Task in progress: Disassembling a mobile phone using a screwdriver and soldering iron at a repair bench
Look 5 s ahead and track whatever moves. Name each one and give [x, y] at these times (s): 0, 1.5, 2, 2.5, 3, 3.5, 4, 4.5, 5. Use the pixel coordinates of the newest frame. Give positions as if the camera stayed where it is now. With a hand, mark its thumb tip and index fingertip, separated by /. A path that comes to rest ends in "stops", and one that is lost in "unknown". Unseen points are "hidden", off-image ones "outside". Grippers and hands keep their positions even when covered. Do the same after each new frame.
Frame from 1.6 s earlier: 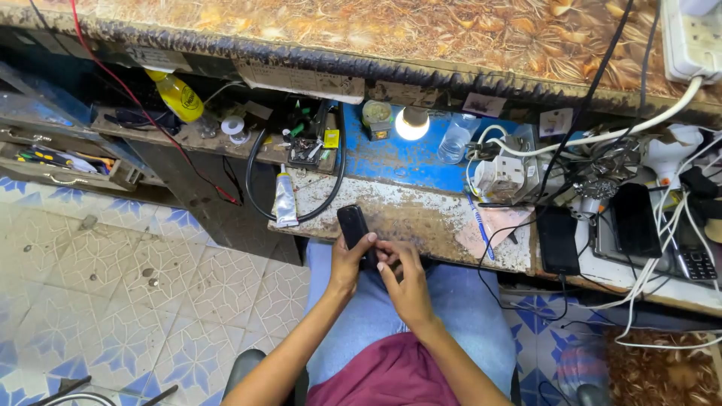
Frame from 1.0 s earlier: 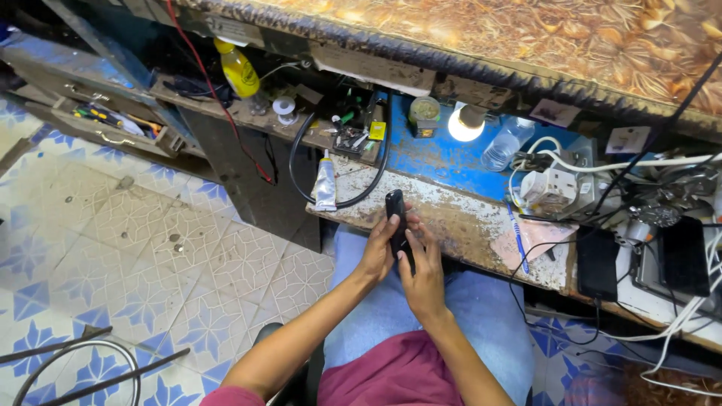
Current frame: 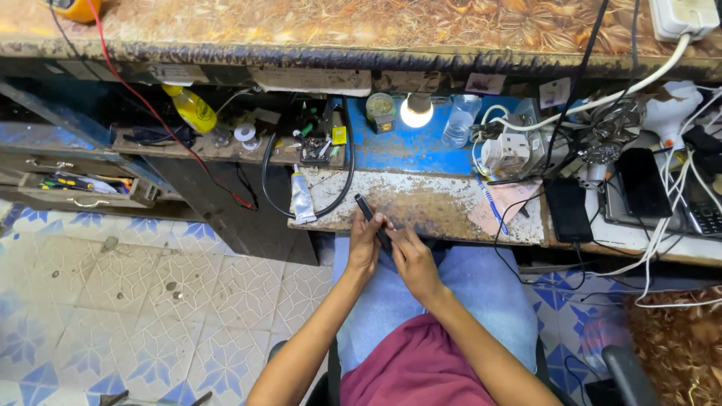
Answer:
black phone back cover: [373, 221] [371, 221] [372, 221] [380, 221] [392, 215] [413, 189] stops
left hand: [382, 214]/[375, 207] [382, 216]/[372, 215] [388, 217]/[378, 218] [384, 216]/[377, 212] [371, 217]/[379, 218] [355, 206]/[384, 201] stops
right hand: [394, 243]/[384, 231] [388, 238]/[380, 225] [395, 244]/[384, 226] [405, 238]/[391, 213] [402, 223]/[400, 205] [428, 200]/[426, 188] [384, 224]/[379, 220] [371, 221]/[385, 224] [372, 239]/[369, 223]

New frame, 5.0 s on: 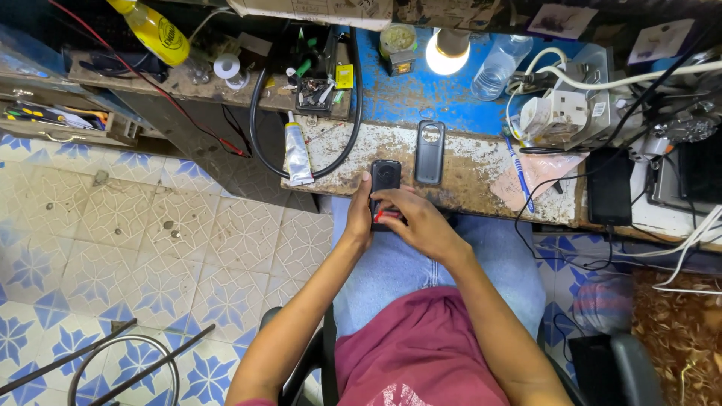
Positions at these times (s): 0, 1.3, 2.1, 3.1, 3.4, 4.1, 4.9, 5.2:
red phone battery: [385, 213] [436, 143] stops
green and black patterned screwdriver: hidden hidden hidden hidden hidden [304, 69] [454, 197] [442, 185]
left hand: [363, 169]/[383, 172] [366, 174]/[403, 175] [384, 182]/[414, 190] [384, 185]/[412, 195] [380, 177]/[405, 188] [371, 180]/[404, 197] stops
right hand: [377, 216]/[374, 195] [441, 156]/[446, 135] [285, 138]/[307, 159] [253, 33]/[270, 34] [238, 35]/[246, 23] [324, 83]/[307, 82] [479, 179]/[506, 172] [469, 176]/[490, 165]

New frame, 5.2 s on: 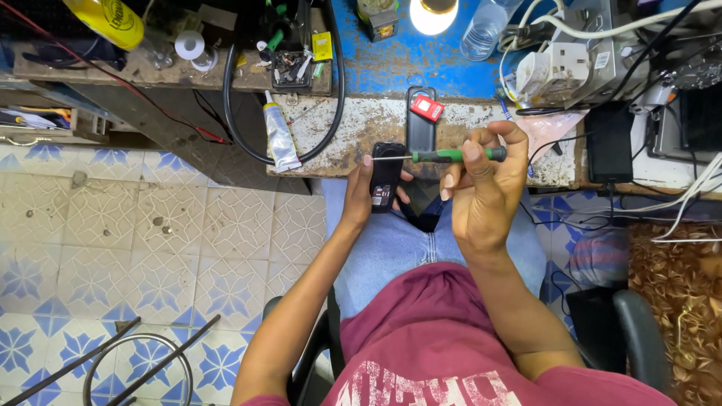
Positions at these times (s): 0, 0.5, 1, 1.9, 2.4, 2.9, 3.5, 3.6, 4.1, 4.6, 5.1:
black mobile phone body: [386, 177] [382, 179] [385, 180] [385, 182] [384, 184] [382, 189] [372, 166] [372, 167] [373, 168] [367, 165] [360, 137]
black phone back cover: [421, 122] [421, 122] [421, 122] [421, 122] [421, 122] [421, 122] [421, 122] [421, 122] [421, 122] [406, 124] [405, 126]
red phone battery: [426, 108] [426, 108] [426, 108] [426, 108] [426, 108] [426, 108] [426, 108] [426, 108] [426, 108] [426, 108] [433, 123]
green and black patterned screwdriver: [442, 156] [342, 47] hidden hidden hidden hidden hidden hidden hidden hidden hidden
green precision screwdriver: [275, 39] [275, 39] [275, 39] hidden hidden [252, 110] [424, 171] [432, 168] [451, 156] [413, 172] [447, 121]
left hand: [367, 155]/[405, 172] [368, 159]/[403, 176] [370, 161]/[402, 168] [369, 164]/[404, 180] [368, 165]/[408, 183] [374, 170]/[399, 187] [348, 154]/[390, 138] [345, 154]/[390, 139] [353, 156]/[392, 141] [345, 153]/[386, 135] [338, 127]/[372, 107]
right hand: [471, 144]/[494, 129] [347, 45]/[347, 37] [273, 11]/[270, 7] [300, 58]/[271, 50] [268, 62]/[260, 53] [256, 113]/[242, 98] [455, 160]/[455, 159] [475, 156]/[473, 156] [441, 156]/[442, 133] [409, 173]/[401, 157] [431, 139]/[436, 109]

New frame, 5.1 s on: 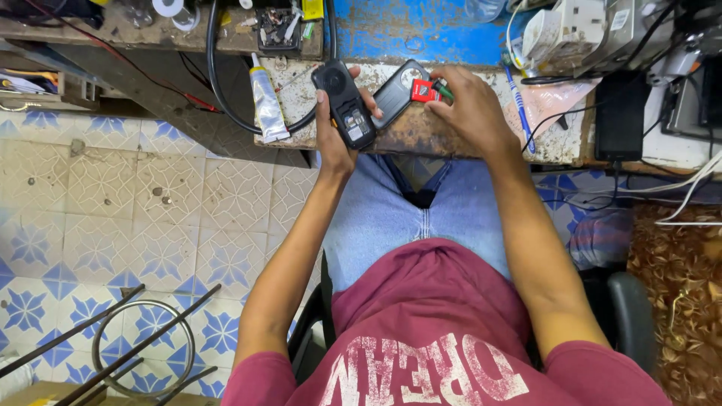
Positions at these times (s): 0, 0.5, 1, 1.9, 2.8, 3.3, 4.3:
black mobile phone body: [344, 105] [337, 104] [331, 94] [329, 74] [343, 80] stops
red phone battery: [425, 91] [410, 75] stops
green precision screwdriver: [442, 90] [421, 68] [418, 102] [389, 111] [397, 119] [395, 117] [387, 123]
left hand: [319, 93]/[359, 72] [307, 90]/[353, 71] [303, 82]/[341, 55] [301, 61]/[339, 31] [319, 63]/[354, 40] [320, 63]/[357, 40] [314, 66]/[355, 41]
right hand: [424, 109]/[431, 76] [415, 86]/[414, 65] [429, 82]/[406, 85] [396, 106]/[402, 104] [397, 123]/[392, 119] [392, 125]/[393, 108] [402, 119]/[393, 110]

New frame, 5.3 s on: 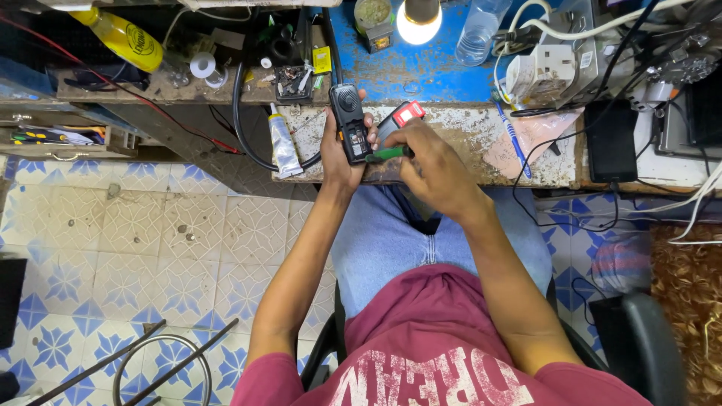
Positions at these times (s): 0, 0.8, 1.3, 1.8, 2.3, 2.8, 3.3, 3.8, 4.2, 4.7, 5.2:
black mobile phone body: [351, 124] [347, 128] [348, 128] [360, 145] [356, 140] [339, 125] [339, 126] [338, 127] [338, 125] [342, 128] [343, 129]
green precision screwdriver: [387, 153] [385, 155] [388, 156] [418, 133] [416, 144] [403, 158] [400, 157] [393, 159] stops
left hand: [326, 110]/[364, 90] [323, 113]/[362, 97] [324, 113]/[363, 98] [362, 120]/[388, 130] [347, 110]/[385, 122] [308, 101]/[367, 93] [309, 102]/[366, 91] [311, 106]/[358, 91] [312, 106]/[355, 89] [317, 108]/[359, 93] [318, 108]/[361, 95]
right hand: [396, 154]/[385, 138] [386, 157]/[380, 143] [390, 155]/[388, 147] [428, 134]/[426, 125] [426, 141]/[423, 136] [412, 153]/[410, 151] [413, 150]/[409, 146] [401, 151]/[401, 149] [388, 153]/[392, 161] [399, 152]/[395, 147] [400, 157]/[397, 153]

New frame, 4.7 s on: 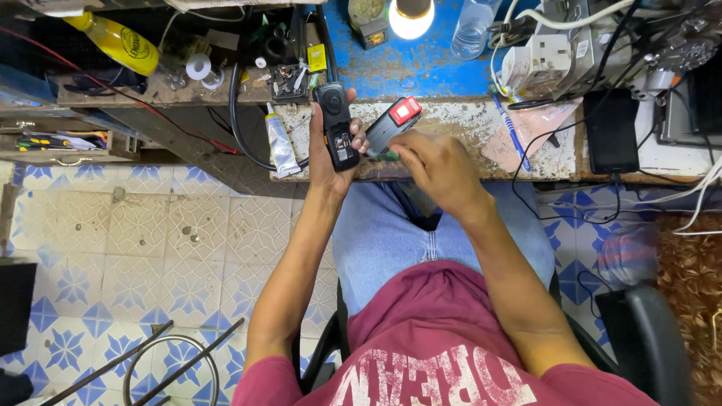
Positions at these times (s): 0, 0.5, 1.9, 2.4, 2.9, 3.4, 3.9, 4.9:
black mobile phone body: [337, 126] [339, 128] [340, 128] [340, 129] [338, 128] [361, 146] [360, 141] [366, 138]
green precision screwdriver: [388, 155] [385, 158] [384, 158] [385, 157] [394, 149] [402, 134] [418, 121] [392, 149]
left hand: [312, 107]/[354, 91] [313, 108]/[356, 93] [314, 109]/[357, 97] [314, 110]/[358, 97] [312, 110]/[354, 97] [348, 111]/[390, 131] [341, 108]/[385, 112] [338, 117]/[385, 120]
right hand: [393, 149]/[389, 145] [394, 155]/[392, 150] [390, 155]/[387, 145] [394, 153]/[394, 148] [403, 153]/[400, 147] [413, 139]/[410, 132] [430, 125]/[426, 118] [402, 151]/[396, 145]

